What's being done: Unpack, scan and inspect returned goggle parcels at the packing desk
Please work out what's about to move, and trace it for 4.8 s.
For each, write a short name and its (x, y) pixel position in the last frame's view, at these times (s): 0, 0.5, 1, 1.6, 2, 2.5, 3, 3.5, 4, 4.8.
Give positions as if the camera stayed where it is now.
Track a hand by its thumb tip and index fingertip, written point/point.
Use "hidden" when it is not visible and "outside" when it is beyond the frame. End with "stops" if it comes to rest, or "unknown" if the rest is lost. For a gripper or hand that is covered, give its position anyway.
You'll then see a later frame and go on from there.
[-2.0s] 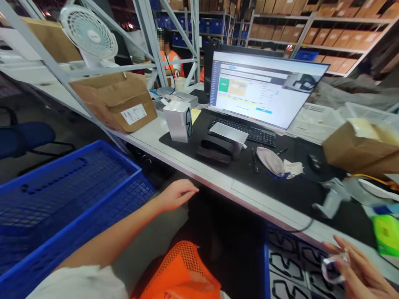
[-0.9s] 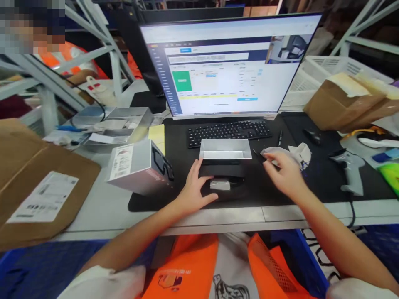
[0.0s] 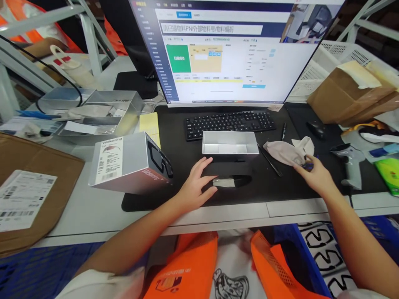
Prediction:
black zip goggle case: (228, 174) (231, 178) (233, 170) (229, 180) (231, 185) (233, 188) (237, 183) (233, 180) (227, 177) (238, 178)
grey pouch with blue drawstring: (284, 153) (284, 165) (233, 182) (228, 181) (228, 180) (232, 186) hidden hidden hidden hidden
left hand: (215, 188)/(218, 178) (214, 181)/(219, 171) (222, 200)/(220, 173) (219, 191)/(221, 176) (209, 186)/(205, 185) (222, 209)/(211, 200) (229, 188)/(231, 179) (228, 182)/(226, 179) (210, 173)/(214, 174) (230, 197)/(238, 178)
right hand: (296, 164)/(304, 160) (316, 179)/(311, 172) (257, 193)/(249, 189) (247, 185)/(239, 179) (258, 184)/(252, 163) (265, 182)/(272, 191) (253, 188)/(246, 185) (249, 189)/(239, 178) (237, 194)/(242, 181) (256, 179)/(251, 177)

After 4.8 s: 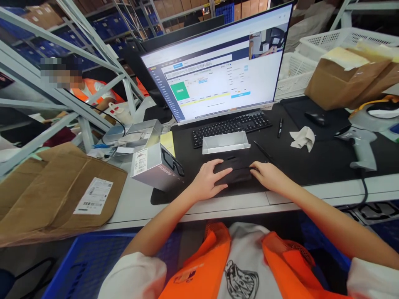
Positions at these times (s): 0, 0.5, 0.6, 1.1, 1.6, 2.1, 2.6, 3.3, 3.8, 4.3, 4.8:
black zip goggle case: (235, 171) (227, 170) (229, 172) (231, 171) (231, 169) (237, 156) (224, 134) (201, 133) (220, 140) (225, 150) (226, 155)
silver inner box tray: (226, 143) (226, 143) (226, 143) (226, 143) (226, 143) (226, 143) (226, 143) (224, 155) (225, 157) (227, 165) (228, 162)
left hand: (226, 185)/(231, 170) (234, 185)/(233, 166) (240, 184)/(235, 165) (249, 172)/(248, 168) (247, 166)/(249, 170) (195, 144)/(205, 145) (202, 128)/(197, 118) (172, 139)/(177, 135) (195, 143)/(196, 139) (204, 145)/(208, 145) (210, 155)/(212, 146)
right hand: (252, 171)/(249, 170) (227, 164)/(235, 172) (230, 166)/(236, 174) (243, 165)/(250, 175) (246, 175)/(245, 171) (265, 160)/(267, 160) (254, 128)/(254, 127) (242, 160)/(241, 159) (239, 127)/(235, 119) (242, 143)/(241, 135) (238, 152)/(235, 147)

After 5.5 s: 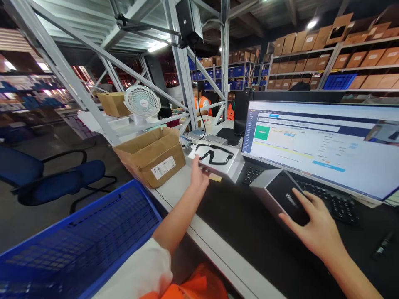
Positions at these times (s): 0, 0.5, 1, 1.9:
black zip goggle case: (291, 198) (285, 206) (279, 205) hidden
silver inner box tray: (279, 196) (274, 199) (276, 211) (286, 217)
silver box sleeve with goggle picture: (216, 159) (237, 174) (241, 174) (258, 188)
left hand: (200, 156)/(200, 159) (223, 166)/(232, 168) (227, 165)/(223, 163) (256, 220)/(260, 204)
right hand: (283, 211)/(293, 189) (280, 218)/(284, 197) (280, 216)/(279, 199) (269, 225)/(291, 198)

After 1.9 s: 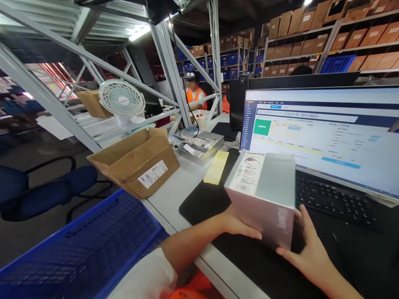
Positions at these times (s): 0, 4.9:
silver box sleeve with goggle picture: (262, 196) (286, 243)
left hand: (263, 241)/(265, 215) (259, 213)/(263, 196)
right hand: (278, 240)/(301, 206) outside

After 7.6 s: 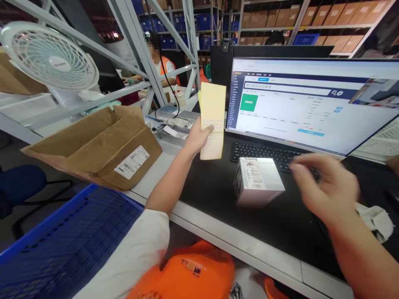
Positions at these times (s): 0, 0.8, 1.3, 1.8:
yellow sticker sheets: (213, 120) (245, 116) (258, 123) (263, 124)
left hand: (214, 127)/(211, 119) (235, 140)/(236, 122) (241, 145)/(243, 126) (239, 144)/(239, 123)
right hand: (278, 161)/(275, 158) (246, 132)/(248, 141) (247, 135)/(248, 141) (247, 134)/(245, 138)

